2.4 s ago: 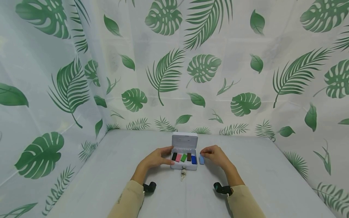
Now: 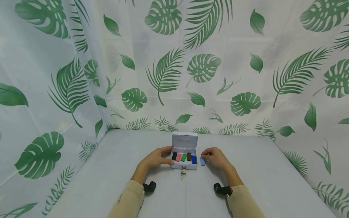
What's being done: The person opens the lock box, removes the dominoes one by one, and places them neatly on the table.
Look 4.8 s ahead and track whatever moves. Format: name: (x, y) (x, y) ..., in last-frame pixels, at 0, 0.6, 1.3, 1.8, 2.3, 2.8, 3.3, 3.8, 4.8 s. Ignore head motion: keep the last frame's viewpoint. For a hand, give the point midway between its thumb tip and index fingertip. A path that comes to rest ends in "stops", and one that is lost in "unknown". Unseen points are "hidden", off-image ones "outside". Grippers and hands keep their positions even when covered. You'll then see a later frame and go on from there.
right hand: (208, 156) (207, 151) (203, 147) (201, 147) (199, 149) (197, 151) (197, 154) (196, 157) (197, 159)

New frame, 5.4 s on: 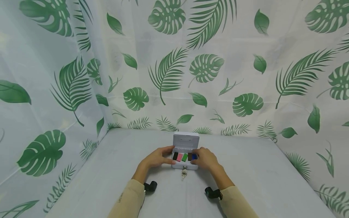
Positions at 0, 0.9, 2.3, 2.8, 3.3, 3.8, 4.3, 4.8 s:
dark blue domino: (195, 157) (194, 157) (194, 154) (195, 152) (200, 151) (202, 151) (203, 151) (204, 154)
right hand: (197, 157) (197, 158) (198, 154) (199, 152) (203, 151) (205, 151) (207, 152) (208, 154)

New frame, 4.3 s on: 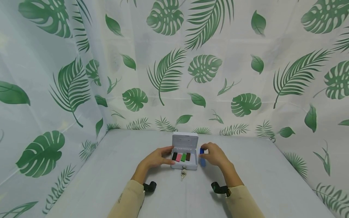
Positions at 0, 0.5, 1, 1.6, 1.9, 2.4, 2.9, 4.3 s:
dark blue domino: (202, 151) (203, 153) (205, 156) (206, 158) stops
right hand: (206, 152) (207, 154) (209, 156) (211, 159) (211, 159) (211, 161) stops

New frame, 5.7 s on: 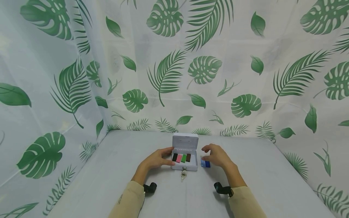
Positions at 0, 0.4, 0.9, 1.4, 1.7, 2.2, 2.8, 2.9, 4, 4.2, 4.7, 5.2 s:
right hand: (207, 154) (206, 153) (202, 149) (197, 149) (194, 151) (191, 153) (189, 154) (189, 154) (192, 156) (192, 157) (192, 157) (192, 160)

